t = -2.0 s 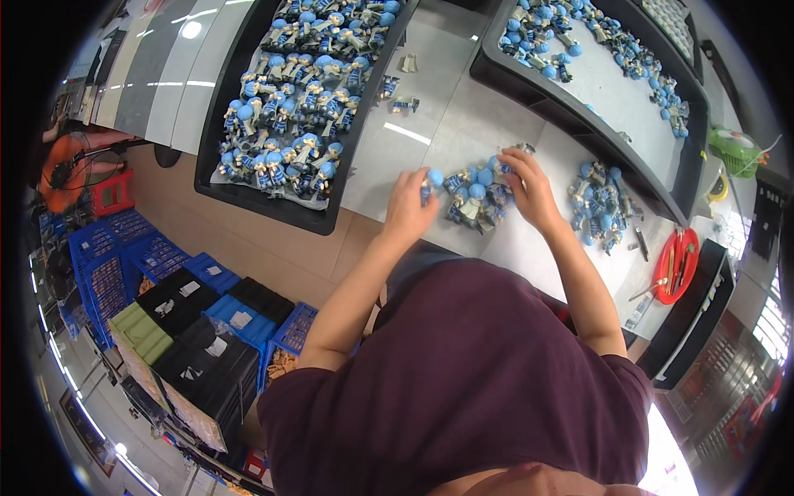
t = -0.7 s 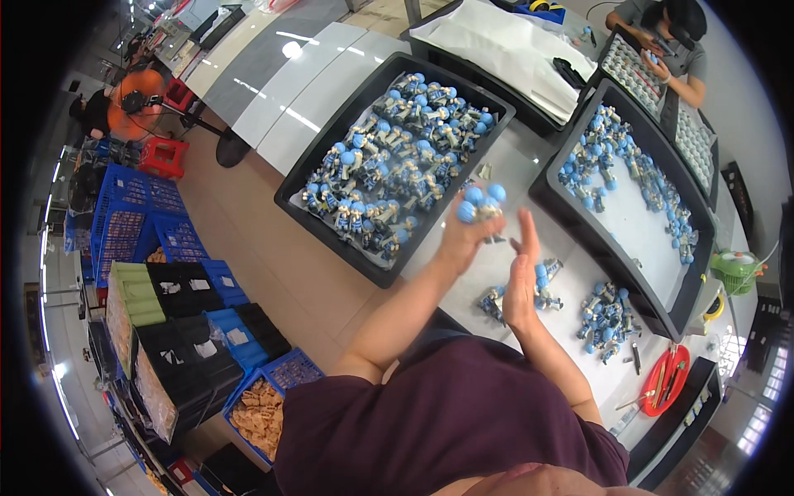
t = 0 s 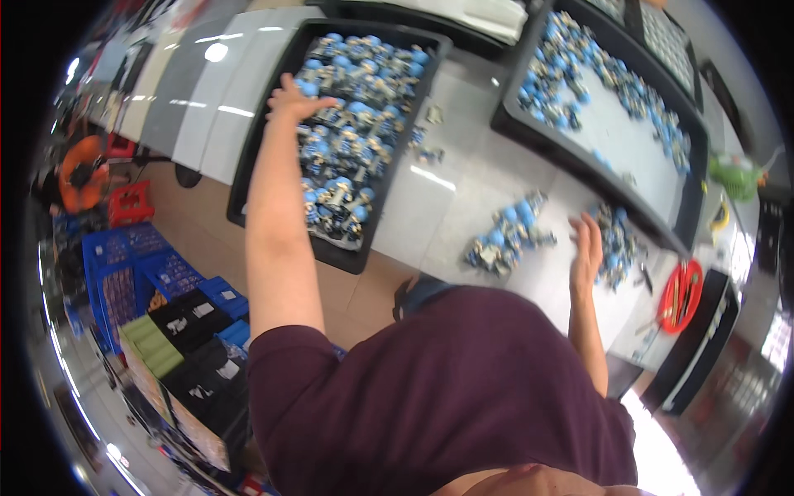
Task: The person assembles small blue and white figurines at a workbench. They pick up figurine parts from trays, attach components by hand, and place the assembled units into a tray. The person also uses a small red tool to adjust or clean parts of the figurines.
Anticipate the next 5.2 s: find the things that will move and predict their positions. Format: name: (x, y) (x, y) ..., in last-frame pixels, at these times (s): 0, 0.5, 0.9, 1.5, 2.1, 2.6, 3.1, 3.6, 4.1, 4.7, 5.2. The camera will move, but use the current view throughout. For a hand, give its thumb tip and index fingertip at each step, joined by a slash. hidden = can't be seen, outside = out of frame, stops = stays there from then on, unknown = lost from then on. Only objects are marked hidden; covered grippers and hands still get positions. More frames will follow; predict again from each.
large bunch of blue figurines: (509, 236) (509, 236) (518, 230) (507, 233) (447, 176) (359, 100) hidden hidden hidden hidden hidden
left hand: (329, 104)/(283, 75) (483, 255)/(467, 206) (512, 277)/(508, 219) (502, 268)/(505, 224) (452, 214)/(454, 159) (365, 138)/(354, 95) (352, 146)/(333, 103) (441, 192)/(445, 166) (517, 246)/(528, 234) (577, 174)/(583, 157) (553, 270)/(566, 261)
right hand: (584, 227)/(583, 214) (536, 251)/(542, 213) (540, 248)/(523, 199) (522, 238)/(496, 210) (481, 171)/(437, 142) (381, 109)/(346, 81) (408, 146)/(403, 110) (565, 246)/(572, 231) (591, 245)/(596, 235) (619, 143)/(620, 125) (557, 13)/outside

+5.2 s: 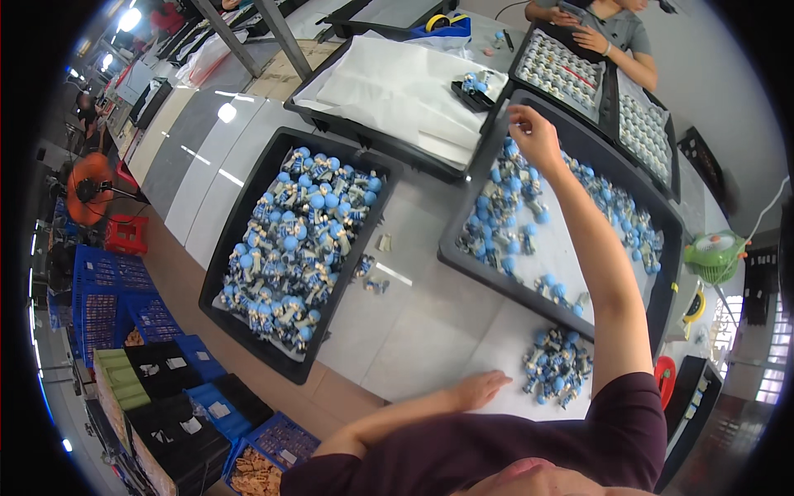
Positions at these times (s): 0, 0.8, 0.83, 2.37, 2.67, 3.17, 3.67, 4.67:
blue-haired figurine: (471, 84) (470, 87) (471, 88) (554, 391) (547, 405) (540, 409) (535, 405) (273, 175)
blue-haired figurine: hidden hidden hidden (569, 386) (553, 394) (553, 399) (551, 394) hidden
left hand: (497, 392)/(510, 383) (492, 408)/(503, 396) (492, 408)/(503, 396) (546, 391)/(551, 367) (539, 404)/(545, 381) (531, 407)/(540, 384) (535, 407)/(535, 374) (284, 183)/(259, 175)
right hand: (513, 127)/(510, 110) (461, 80)/(479, 72) (464, 79)/(480, 74) (571, 394)/(583, 379) (556, 406)/(561, 390) (550, 410)/(543, 398) (539, 405)/(534, 395) (576, 392)/(589, 374)

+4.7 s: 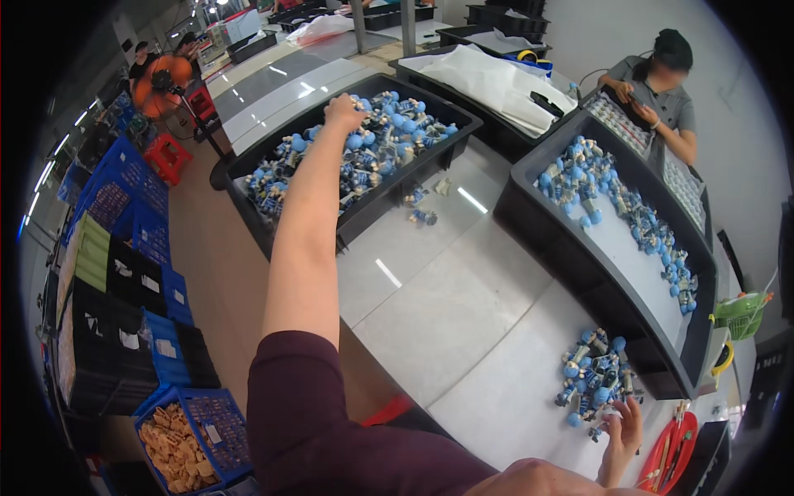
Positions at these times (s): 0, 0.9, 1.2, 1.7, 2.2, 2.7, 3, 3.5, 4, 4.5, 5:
blue-haired figurine: (604, 423) (604, 423) (604, 423) (604, 423) (604, 423) (603, 430) (566, 432) (562, 425) (560, 424) (554, 416) (553, 412)
left hand: (366, 113)/(347, 99) (521, 400)/(538, 372) (509, 417)/(530, 387) (508, 419)/(528, 388) (509, 420)/(523, 391) (551, 426)/(556, 422) (557, 427)/(569, 408) (549, 429)/(564, 404) (546, 430)/(563, 403) (542, 425)/(556, 399) (542, 421)/(555, 393)
right hand: (615, 417)/(631, 397) (599, 468)/(615, 452) (558, 479)/(581, 466) (559, 481)/(582, 468) (593, 459)/(611, 446) (588, 443)/(592, 445) (551, 452)/(557, 454) (549, 445)/(555, 446) (546, 444)/(554, 445) (555, 446)/(580, 437) unknown

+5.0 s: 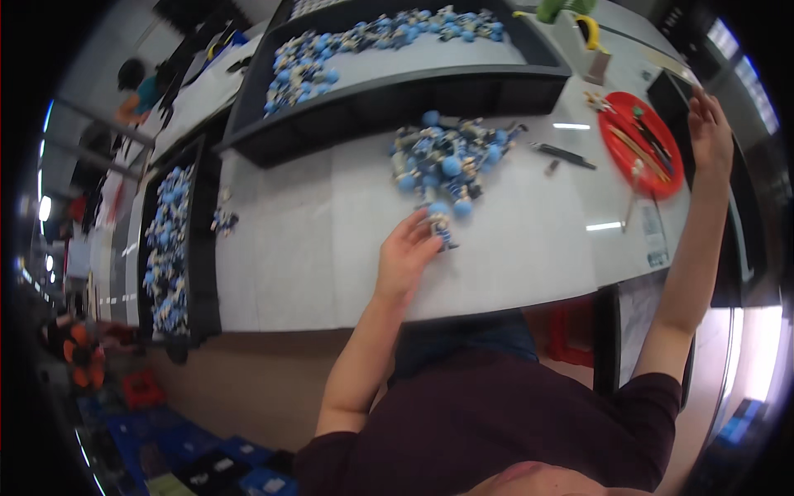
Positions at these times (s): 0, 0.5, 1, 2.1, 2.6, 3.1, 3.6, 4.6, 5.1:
blue-haired figurine: (440, 224) (447, 226) (451, 227) (445, 229) (447, 228) (211, 219) (166, 261) hidden hidden
blue-haired figurine: (459, 198) (459, 198) (459, 198) (459, 198) (459, 198) (459, 198) (459, 198) (459, 198) (453, 221)
left hand: (437, 241)/(428, 210) (445, 244)/(433, 210) (445, 242)/(434, 212) (439, 244)/(432, 212) (441, 245)/(432, 213) (219, 231)/(201, 215) (174, 262)/(162, 256) (291, 173)/(279, 159) (411, 204)/(426, 203)
right hand: (707, 97)/(699, 86) (470, 250)/(470, 221) (470, 253)/(468, 235) (472, 254)/(468, 239) (471, 253)/(468, 239) (479, 247)/(475, 235) (479, 246)/(475, 232) (471, 247)/(468, 230) (482, 224)/(472, 204)

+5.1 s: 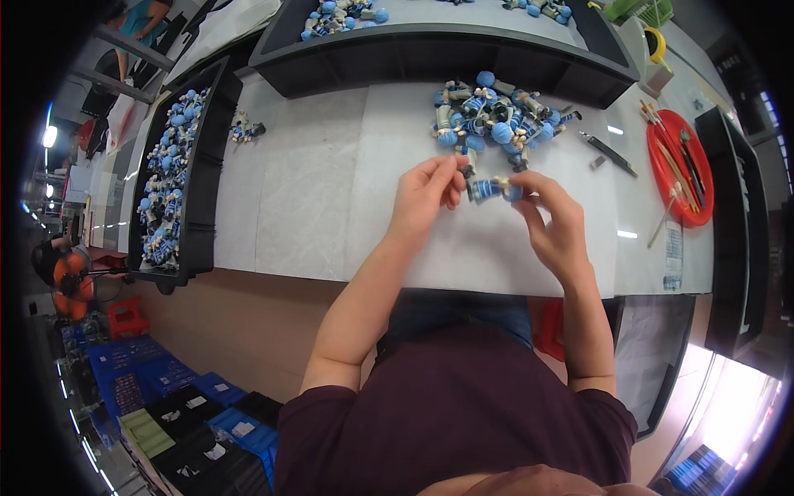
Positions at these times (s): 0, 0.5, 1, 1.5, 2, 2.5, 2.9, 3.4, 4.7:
blue-haired figurine: (494, 190) (489, 195) (487, 194) (483, 194) (481, 193) (482, 192) (483, 190) (490, 197) (515, 210)
left hand: (452, 161)/(466, 164) (476, 181)/(488, 165) (474, 180)/(487, 170) (469, 175)/(484, 169) (466, 175)/(478, 164) (464, 172)/(479, 165) (465, 172)/(478, 164) (475, 191)/(480, 165) (507, 216)/(507, 199)
right hand: (522, 201)/(518, 178) (508, 205)/(508, 183) (493, 213)/(498, 190) (495, 216)/(501, 191) (498, 216)/(503, 191) (504, 209)/(503, 189) (493, 222)/(519, 186) (488, 227)/(523, 184) (593, 199)/(601, 185)

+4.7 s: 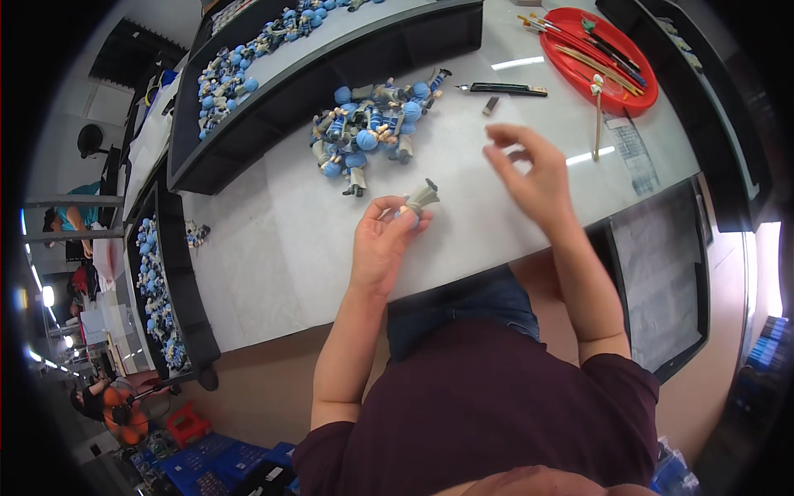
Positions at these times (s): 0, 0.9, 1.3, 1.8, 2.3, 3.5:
black utility knife: (504, 89) (498, 85) (487, 98) (506, 110) stops
small red eraser-like block: (491, 105) (486, 103) (483, 101) (445, 183) (447, 182) (438, 171)
left hand: (410, 213)/(407, 195) (418, 212)/(418, 191) (414, 212)/(418, 193) (414, 211)/(415, 204) (423, 212)/(424, 190) (425, 209)/(426, 191)
right hand: (489, 151)/(491, 131) (498, 89)/(491, 78) (478, 109)/(478, 98) (457, 186)/(451, 171) (446, 188)/(446, 174) (435, 174)/(442, 156)

